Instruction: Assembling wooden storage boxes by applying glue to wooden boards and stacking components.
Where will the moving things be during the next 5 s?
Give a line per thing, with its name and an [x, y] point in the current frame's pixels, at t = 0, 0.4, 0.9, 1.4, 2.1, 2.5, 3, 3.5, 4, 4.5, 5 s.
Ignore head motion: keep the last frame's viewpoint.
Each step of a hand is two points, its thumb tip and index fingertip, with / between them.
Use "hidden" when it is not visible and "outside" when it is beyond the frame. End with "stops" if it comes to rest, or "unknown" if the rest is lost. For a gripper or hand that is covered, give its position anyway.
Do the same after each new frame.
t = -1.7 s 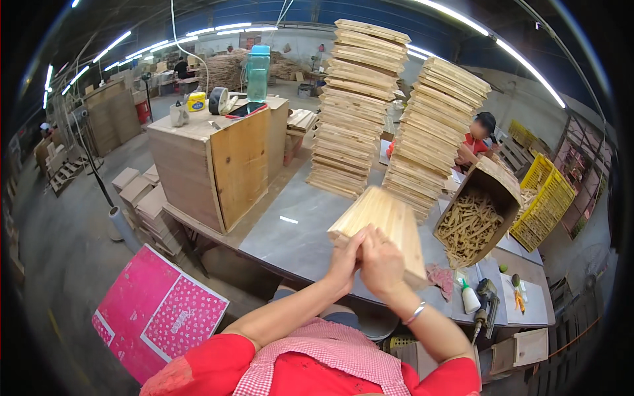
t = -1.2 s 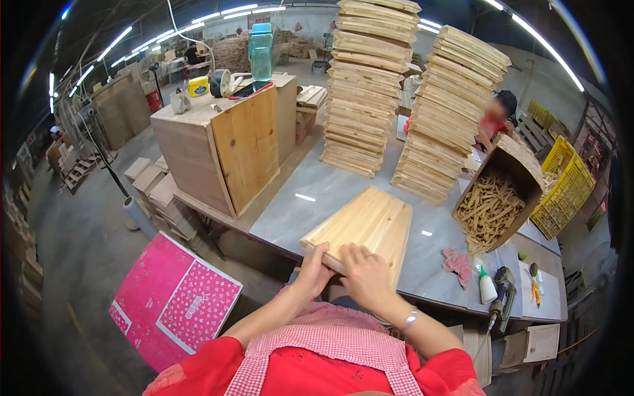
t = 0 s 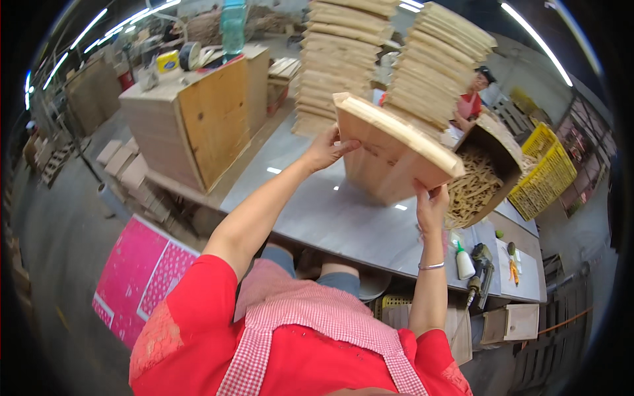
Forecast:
tapered wooden panel: [401, 127] [413, 116] [427, 103] [443, 89] [337, 223] [335, 222] [325, 223] [288, 186] [328, 210] [328, 218] [336, 223]
tapered wooden panel with knots: [391, 158] [433, 193] [453, 201] [428, 146] hidden hidden hidden [379, 211] [379, 211] [379, 211] [361, 163]
pink rag: [434, 242] [434, 242] [434, 242] [434, 242] [434, 242] [434, 242] [434, 242] [434, 242] [432, 235] [428, 246] [437, 255]
left hand: [359, 146]/[357, 131] [443, 117]/[426, 131] [470, 126]/[456, 139] [385, 108]/[384, 105] [265, 213]/[288, 221] [276, 248]/[283, 251] [287, 243]/[291, 243] [264, 227]/[254, 204] [298, 228]/[314, 220] [296, 252]/[314, 241] [290, 198]/[290, 194]
right hand: [415, 182]/[424, 173] [496, 154]/[494, 171] [514, 163]/[507, 175] [452, 163]/[461, 158] [350, 254]/[346, 236] [367, 226]/[368, 207] [363, 178]/[375, 181] [366, 159]/[381, 150] [428, 235]/[432, 232] [399, 238]/[404, 228] [440, 254]/[448, 249]

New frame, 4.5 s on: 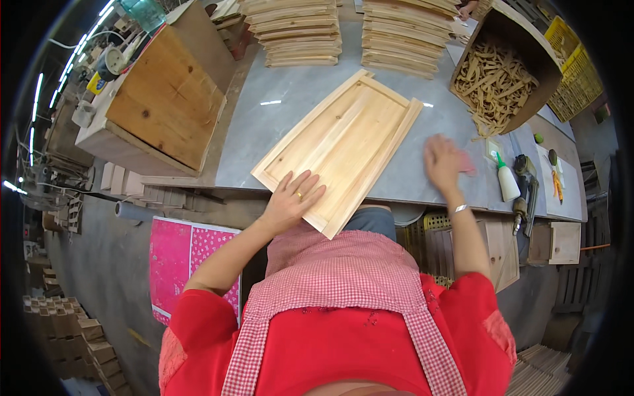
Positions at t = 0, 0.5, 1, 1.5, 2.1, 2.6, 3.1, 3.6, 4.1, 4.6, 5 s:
tapered wooden panel: [337, 148] [348, 152] [361, 155] [373, 159] stops
tapered wooden panel with knots: [378, 163] [323, 108] [361, 122] [356, 119] [351, 112] [339, 134] [340, 122] [338, 129] [333, 136] [359, 157] [359, 157]
tapered wooden panel: hidden hidden hidden hidden hidden hidden hidden hidden outside [301, 145] [300, 156]
tapered wooden panel with cross brace: hidden hidden hidden hidden hidden hidden hidden hidden hidden [185, 34] [243, 111]
pink rag: [462, 161] [473, 173] [483, 185] stops
left hand: [307, 205]/[323, 187] [273, 156]/[276, 146] [292, 166]/[286, 164] [290, 198]/[275, 186] [290, 185]/[275, 177] outside unknown
right hand: [426, 154]/[429, 141] [477, 168]/[485, 161] [423, 102]/[429, 95] [375, 89]/[383, 83] [377, 89]/[383, 82] [377, 100]/[380, 92] [378, 102]/[382, 92] [376, 101]/[380, 90] [381, 100]/[383, 91] [395, 76]/[397, 73] [347, 93]/[355, 90]

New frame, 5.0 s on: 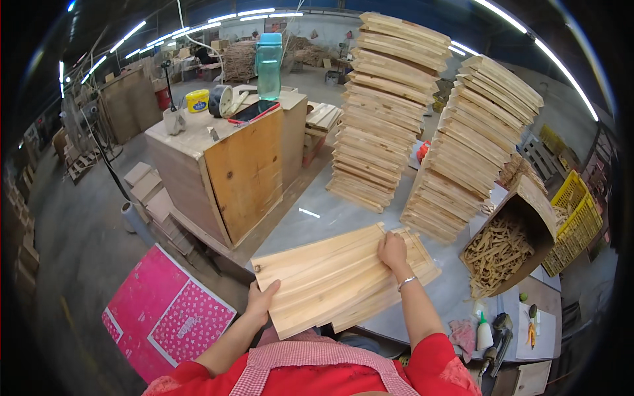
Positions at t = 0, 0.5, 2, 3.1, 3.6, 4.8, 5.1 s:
tapered wooden panel: [325, 277] [339, 243] [354, 271] [344, 299] [354, 286] [339, 293] [336, 296]
tapered wooden panel with cross brace: [337, 245] [325, 284] [315, 239] [316, 272] [325, 260] [315, 264] [315, 264]
left hand: [278, 281]/[267, 278] [259, 275]/[260, 261] [252, 243]/[258, 235] [257, 288]/[257, 283] [260, 272]/[268, 274] [256, 273]/[257, 269] [262, 271]/[262, 269]
right hand: [380, 240]/[387, 238] [413, 220]/[410, 215] [405, 286]/[410, 279] [384, 254]/[396, 251] [398, 238]/[408, 241] [388, 247]/[392, 248] [391, 247]/[396, 250]

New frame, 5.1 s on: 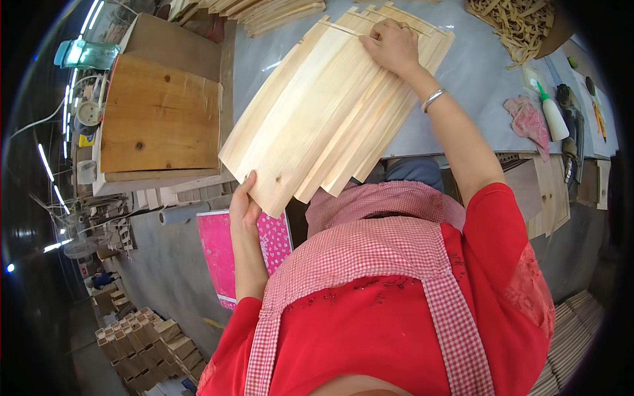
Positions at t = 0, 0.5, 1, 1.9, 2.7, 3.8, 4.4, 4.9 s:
tapered wooden panel: [345, 134] [347, 137] [356, 120] stops
tapered wooden panel with cross brace: [297, 117] [302, 114] [301, 112] [314, 116] stops
white glue bottle with green nozzle: [553, 117] [553, 117] [553, 117] [484, 35] [461, 30] [456, 35] [385, 10] [443, 36]
left hand: [253, 172]/[258, 166] [257, 175]/[262, 168] [241, 152]/[223, 140] [347, 60]/[339, 45] stops
right hand: [364, 39]/[375, 38] [369, 37]/[381, 38] [489, 64]/[498, 57] [486, 40]/[501, 39] [461, 35]/[470, 24] [458, 38]/[465, 25] [383, 10]/[398, 1] [445, 39]/[453, 25]

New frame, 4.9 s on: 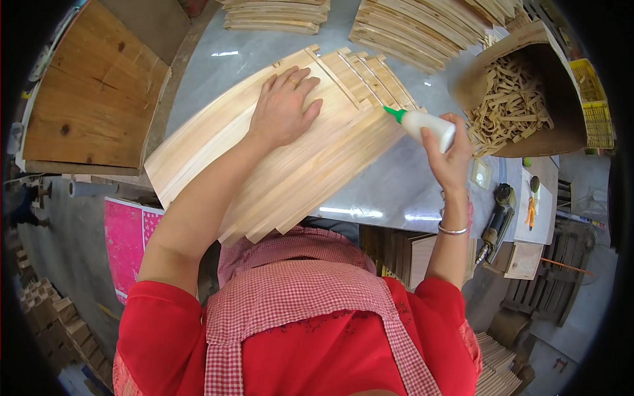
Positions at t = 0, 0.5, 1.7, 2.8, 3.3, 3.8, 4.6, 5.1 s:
white glue bottle with green nozzle: [426, 128] [351, 65] [412, 161] [282, 244] [239, 268] [410, 180] [368, 198] [277, 264]
left hand: [318, 103]/[313, 81] [323, 106]/[311, 79] [307, 103]/[302, 78] [285, 117]/[285, 89] [289, 115]/[290, 86] [273, 123]/[275, 95] [270, 118]/[272, 92] [277, 125]/[273, 95]
right hand: [425, 130]/[441, 120] [351, 67]/[372, 58] [424, 159]/[423, 156] [295, 236]/[311, 218] [249, 265]/[256, 243] [421, 181]/[422, 179] [378, 195]/[390, 189] [285, 263]/[298, 240]

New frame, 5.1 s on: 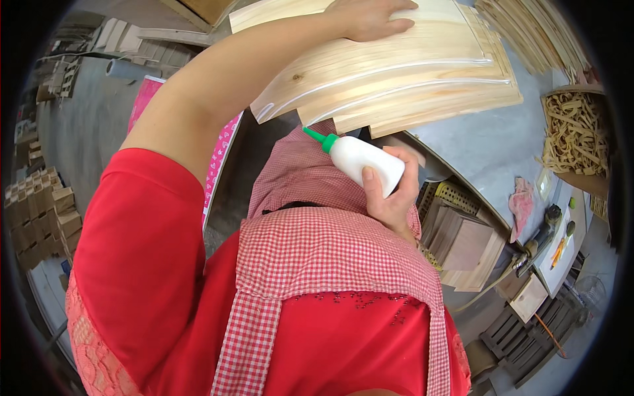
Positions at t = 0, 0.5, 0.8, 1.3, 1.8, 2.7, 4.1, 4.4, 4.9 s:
tapered wooden panel: [446, 107] [446, 107] [446, 107] [446, 107] [446, 107] [439, 105] [447, 100] [454, 103] [460, 104]
tapered wooden panel with knots: [421, 99] [421, 99] [421, 99] [421, 99] [421, 99] [416, 90] [422, 80] [425, 86] [435, 86]
tapered wooden panel: [396, 87] [396, 87] [396, 87] [396, 87] [396, 87] [389, 77] [397, 65] [399, 70] [406, 68]
tapered wooden panel with cross brace: [357, 51] [357, 51] [357, 51] [357, 51] [357, 51] [347, 38] [356, 32] [349, 36] [360, 35]
white glue bottle with green nozzle: [364, 162] [429, 138] [518, 146] [510, 139] [405, 169] [485, 170] [507, 149] [461, 169] [426, 173]
left hand: [410, 26]/[409, 4] [396, 23]/[401, 2] [398, 25]/[404, 6] [397, 25]/[403, 6] [408, 25]/[410, 4] [271, 90]/[302, 89] [308, 80]/[352, 91] [313, 77]/[358, 89] [314, 78]/[358, 89]
right hand: [364, 169]/[390, 149] [437, 147]/[447, 140] [525, 153]/[522, 157] [518, 144]/[517, 151] [406, 175]/[424, 164] [500, 184]/[496, 174] [514, 151]/[518, 156] [467, 174]/[481, 168] [433, 179]/[448, 165]

